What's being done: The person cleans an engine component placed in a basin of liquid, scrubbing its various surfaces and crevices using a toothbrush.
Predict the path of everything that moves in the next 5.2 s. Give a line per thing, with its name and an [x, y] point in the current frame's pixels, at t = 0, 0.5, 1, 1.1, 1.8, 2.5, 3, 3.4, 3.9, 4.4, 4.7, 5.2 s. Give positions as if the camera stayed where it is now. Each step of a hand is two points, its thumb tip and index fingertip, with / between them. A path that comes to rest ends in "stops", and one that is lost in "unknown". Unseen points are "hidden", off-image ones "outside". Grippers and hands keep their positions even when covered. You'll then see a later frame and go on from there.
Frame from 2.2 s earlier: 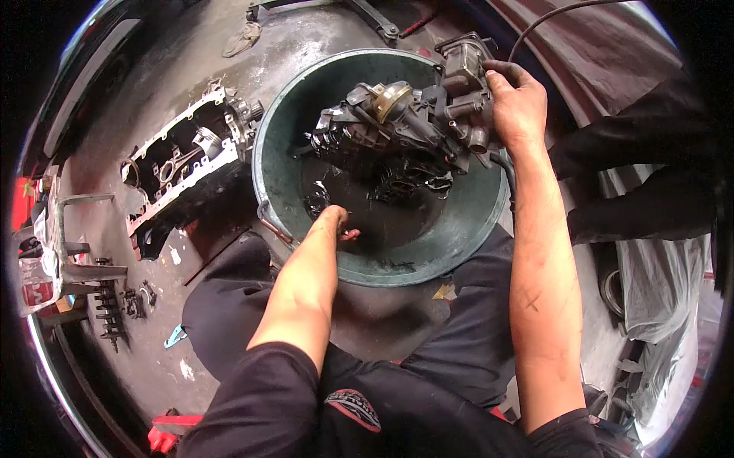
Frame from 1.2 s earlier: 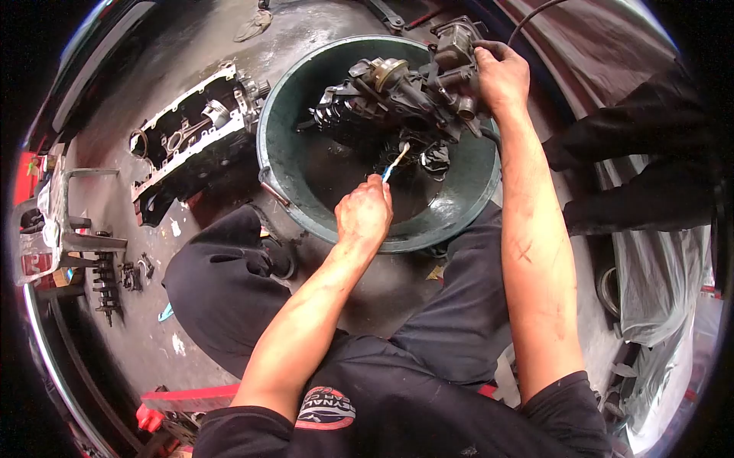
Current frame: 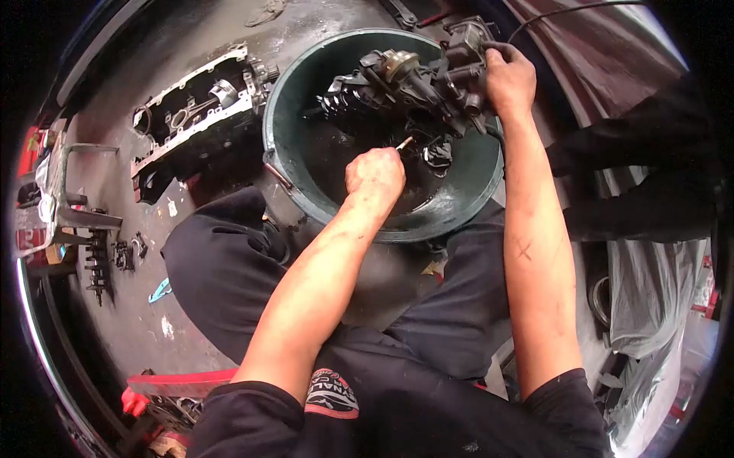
blue and white toothbrush: [399, 148] [398, 155] [400, 155] [409, 144] [402, 147] [393, 185] [403, 164] [404, 156] [404, 159] [415, 146] [408, 157] [411, 153]
black intake manifold with throttle body: [413, 97] [413, 97] [418, 94] [413, 95] [410, 97] [398, 103] [399, 95] [402, 92] [401, 95] [411, 98] stops
left hand: [393, 168]/[385, 169] [392, 173]/[379, 175] [399, 169]/[393, 173] [412, 152]/[404, 151] [394, 153]/[386, 150] [384, 200]/[376, 198] [392, 173]/[389, 178] [398, 162]/[394, 164] [394, 181]/[393, 173] [404, 154]/[402, 147] [400, 163]/[394, 162] [401, 159]/[398, 160]

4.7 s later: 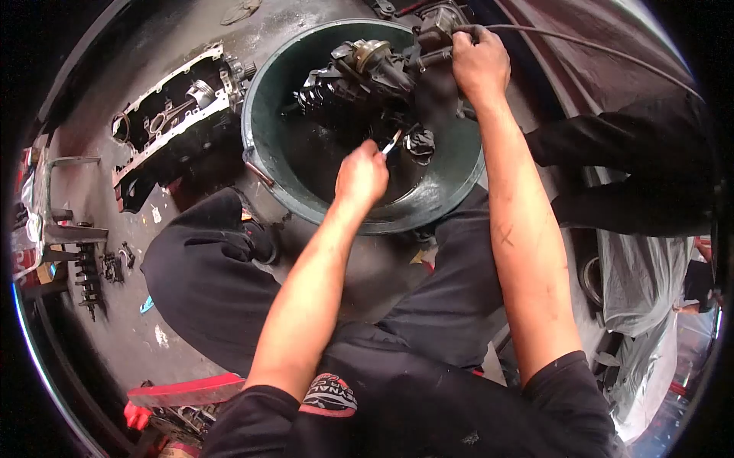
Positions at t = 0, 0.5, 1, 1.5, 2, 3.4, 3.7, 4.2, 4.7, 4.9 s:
blue and white toothbrush: [389, 148] [392, 143] [391, 144] [372, 163] [386, 143] [378, 155] [344, 167] hidden hidden hidden
black intake manifold with throttle body: [390, 85] [389, 87] [384, 88] [395, 85] [411, 81] [397, 84] [405, 87] stops
left hand: [381, 154]/[376, 153] [382, 150]/[379, 151] [384, 147]/[381, 153] [365, 182]/[352, 182] [385, 153]/[371, 159] [373, 170]/[362, 180] [334, 183]/[317, 185] [344, 157]/[373, 133] [358, 140]/[385, 115] [353, 139]/[363, 113]

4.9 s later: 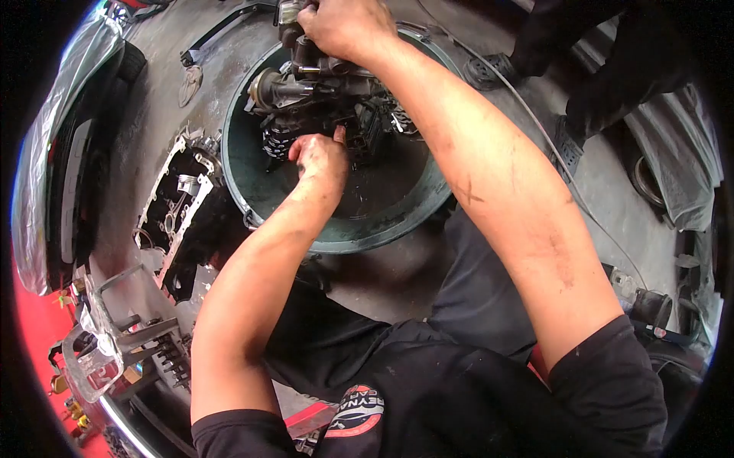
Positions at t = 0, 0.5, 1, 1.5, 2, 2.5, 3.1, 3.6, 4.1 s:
blue and white toothbrush: hidden hidden hidden hidden [334, 156] [375, 119] [414, 89] [408, 95] [402, 102]
black intake manifold with throttle body: [319, 97] [314, 98] [307, 98] [305, 100] [318, 101] [341, 79] [347, 71] [333, 79] [323, 82]
left hand: [328, 157]/[326, 128] [331, 158]/[337, 130] [325, 168]/[332, 131] [333, 169]/[344, 130] [321, 194]/[314, 177] [345, 191]/[342, 171] [402, 116]/[409, 105] [384, 111]/[386, 102] [390, 109]/[396, 111]
right hand: [312, 5]/[324, 2] [309, 7]/[320, 1] [308, 6]/[318, 2] [312, 7]/[321, 0] [334, 3]/outside outside outside outside outside

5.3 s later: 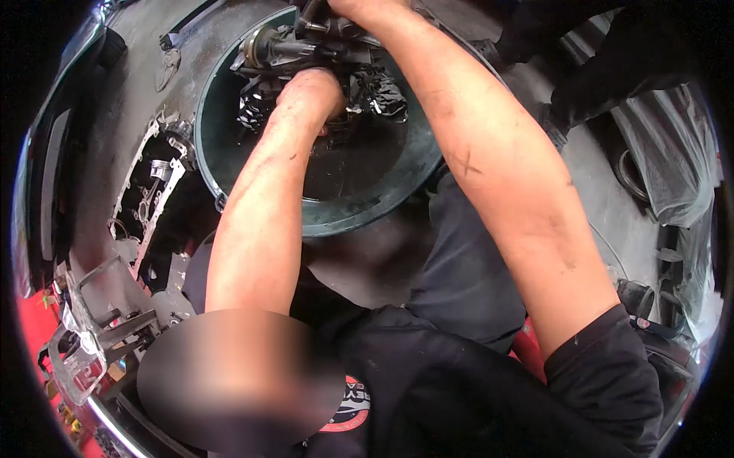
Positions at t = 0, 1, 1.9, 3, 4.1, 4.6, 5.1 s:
blue and white toothbrush: hidden [391, 59] hidden hidden [386, 88] [383, 72] hidden
black intake manifold with throttle body: [315, 63] [302, 55] [329, 58] [327, 51] stops
left hand: [326, 107]/[323, 115] [383, 66]/[387, 76] [377, 75]/[386, 80] [362, 74]/[367, 74] [370, 79]/[379, 94] [368, 73]/[382, 82] [369, 74]/[378, 88]

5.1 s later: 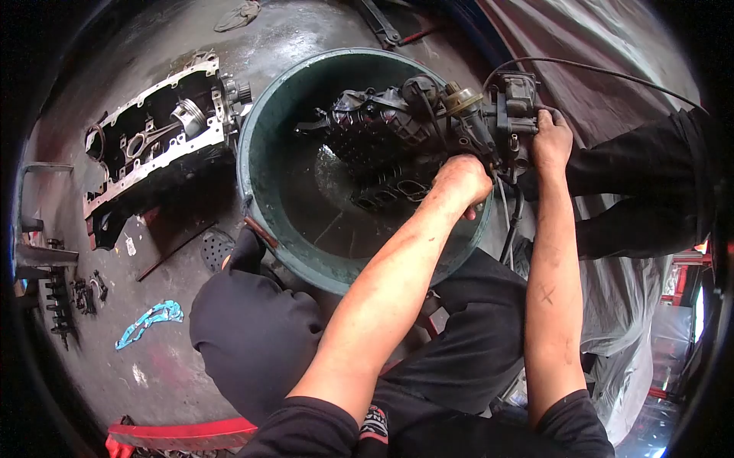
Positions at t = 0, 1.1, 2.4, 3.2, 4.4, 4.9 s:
blue and white toothbrush: hidden [426, 213] [340, 218] [353, 217] [367, 186] [366, 143]
black intake manifold with throttle body: [430, 132] [464, 127] [461, 129] [461, 130] [451, 128] [446, 132]
left hand: [474, 187]/[473, 202] [412, 208]/[413, 208] [334, 199]/[330, 197] [340, 206]/[338, 203] [354, 177]/[348, 185] [351, 137]/[350, 144]
right hand: [540, 109]/[538, 110] [562, 138]/[557, 137] [557, 134]/[553, 139] [563, 127]/[555, 137] [542, 107]/[550, 118] [544, 115]/[554, 125]

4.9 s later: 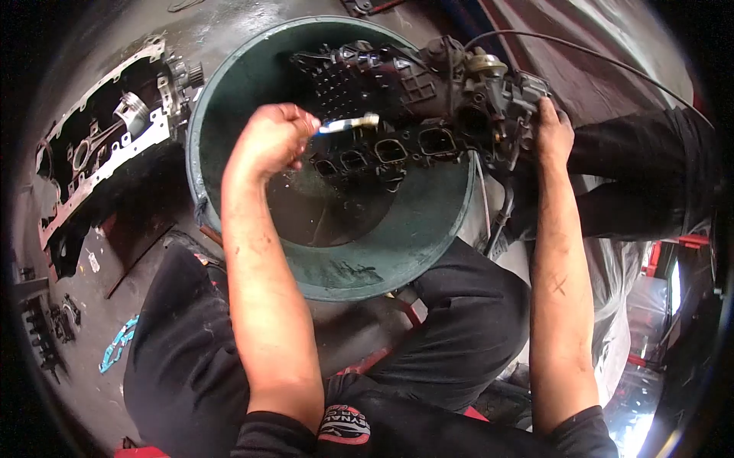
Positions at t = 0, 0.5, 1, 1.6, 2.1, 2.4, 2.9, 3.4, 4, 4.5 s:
blue and white toothbrush: [337, 126] [425, 121] [439, 118] [435, 118] [374, 81] [397, 102] [395, 89] [399, 92] [274, 169] [376, 88]
black intake manifold with throttle body: [427, 109] [429, 99] [424, 103] [422, 102] [419, 97] [422, 95] [426, 98] [418, 99] [413, 100] [458, 119]
left hand: [318, 120]/[317, 128] [424, 152]/[413, 130] [434, 136]/[425, 130] [428, 137]/[416, 145] [372, 100]/[368, 106] [395, 126]/[389, 132] [391, 112]/[386, 119] [401, 111]/[394, 124] [280, 178]/[273, 181] [374, 109]/[357, 122]
right hand: [541, 98]/[548, 107] [541, 92]/[543, 103] [535, 94]/[543, 101] [536, 91]/[546, 97] [536, 88]/[547, 94] [537, 86]/[551, 94] [539, 95]/[552, 99] [536, 93]/[550, 94] [525, 84]/[553, 91] [526, 85]/[554, 86]

